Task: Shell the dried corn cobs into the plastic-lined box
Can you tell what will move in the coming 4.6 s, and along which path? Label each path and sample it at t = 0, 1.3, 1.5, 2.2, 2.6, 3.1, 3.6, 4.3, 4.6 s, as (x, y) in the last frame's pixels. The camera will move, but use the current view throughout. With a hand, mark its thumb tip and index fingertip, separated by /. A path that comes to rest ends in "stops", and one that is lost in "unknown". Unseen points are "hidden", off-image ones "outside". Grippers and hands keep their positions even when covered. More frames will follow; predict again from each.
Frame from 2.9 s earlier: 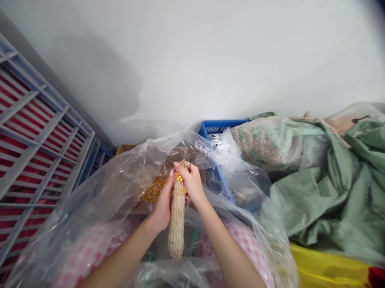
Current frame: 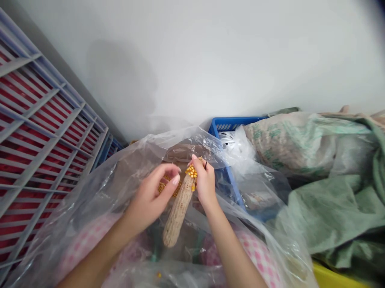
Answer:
partly shelled dried corn cob: (180, 206) (171, 213) (170, 214) (173, 216) (176, 214) (176, 210) stops
thin dark metal pick: (206, 165) (201, 164) (201, 165) (202, 164) (202, 165) (195, 167) stops
left hand: (174, 181)/(175, 170) (178, 172)/(190, 183) (182, 173)/(190, 184) (188, 183)/(188, 187) (185, 176)/(190, 185) (179, 181)/(184, 181) (180, 182)/(186, 179) (184, 191)/(183, 189) (183, 183)/(184, 185)
right hand: (194, 157)/(191, 168) (188, 156)/(186, 168) (188, 157)/(186, 168) (190, 156)/(186, 168) (188, 156)/(185, 169) (181, 160)/(181, 173) stops

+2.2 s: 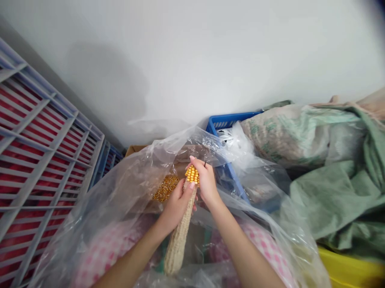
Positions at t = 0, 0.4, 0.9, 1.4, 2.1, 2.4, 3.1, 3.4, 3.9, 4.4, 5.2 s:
partly shelled dried corn cob: (182, 219) (185, 217) (185, 212) (187, 213) (189, 215) (187, 214) (180, 214) (177, 210) (170, 205) (173, 191) (173, 198)
thin dark metal pick: (205, 164) (205, 165) (199, 168) (199, 168) (199, 168) (198, 168) (210, 161) (216, 158) (199, 158) (203, 173) (206, 174)
left hand: (193, 184)/(194, 188) (190, 178)/(195, 186) (184, 183)/(189, 183) (185, 184)/(191, 181) (190, 192)/(189, 191) (189, 184)/(190, 186) (180, 172)/(190, 184) (171, 169)/(184, 181) (173, 170)/(184, 183) (182, 173)/(181, 176) (193, 184)/(185, 178)
right hand: (193, 157)/(189, 170) (191, 158)/(189, 170) (185, 163)/(185, 175) stops

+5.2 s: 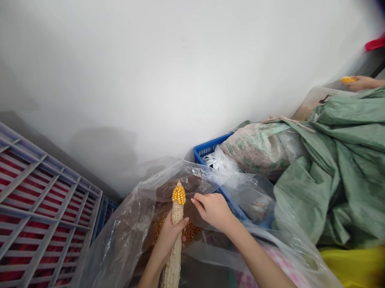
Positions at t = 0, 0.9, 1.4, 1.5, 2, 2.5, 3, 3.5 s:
partly shelled dried corn cob: (175, 238) (174, 238) (174, 255) (174, 253) (172, 245) (175, 244) (180, 253) (174, 267)
thin dark metal pick: (199, 203) (191, 208) (187, 211) (186, 206) (200, 201) (202, 203) (191, 205) (188, 205)
left hand: (190, 217)/(183, 213) (183, 228)/(180, 219) (186, 234)/(183, 227) (186, 230)/(183, 228) (185, 226)/(182, 219) (186, 228)/(185, 216) (189, 235)/(187, 223) (190, 238)/(184, 236)
right hand: (195, 200)/(199, 206) (195, 209)/(201, 220) (189, 210)/(193, 222) (188, 206)/(192, 219) (193, 198)/(200, 214) (194, 202)/(203, 215) (193, 205)/(198, 215) (189, 207)/(194, 213)

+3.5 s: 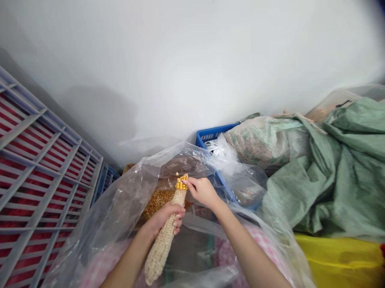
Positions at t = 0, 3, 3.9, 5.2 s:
partly shelled dried corn cob: (168, 228) hidden (167, 203) (170, 212)
thin dark metal pick: (186, 182) (194, 181) (190, 183) (183, 187)
right hand: (186, 183)/(189, 189) (189, 179)/(197, 190) (191, 181)/(198, 193) (186, 185)/(190, 191)

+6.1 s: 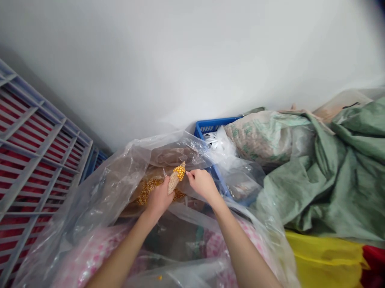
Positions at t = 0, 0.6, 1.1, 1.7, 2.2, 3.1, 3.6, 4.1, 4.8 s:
partly shelled dried corn cob: (167, 194) (158, 205) (161, 200) (163, 205) (167, 202) (173, 210) (172, 212) (172, 210) (175, 212)
thin dark metal pick: (186, 172) (188, 166) (184, 171) (193, 168) (192, 166) (192, 164) (190, 165) stops
left hand: (171, 191)/(171, 182) (173, 194)/(173, 181) (171, 193)/(172, 181) (177, 192)/(175, 184) (182, 181)/(181, 183) (177, 179)/(183, 192) (176, 177)/(183, 193) (179, 177)/(182, 191) (179, 177)/(184, 191)

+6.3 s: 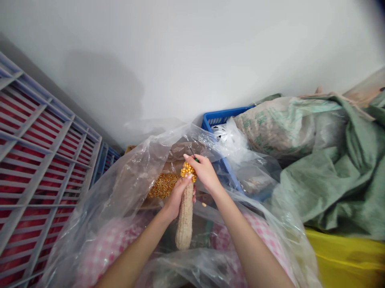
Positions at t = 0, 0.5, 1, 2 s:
left hand: (191, 175)/(192, 184) (198, 180)/(193, 184) (195, 178)/(193, 185) (186, 173)/(189, 187)

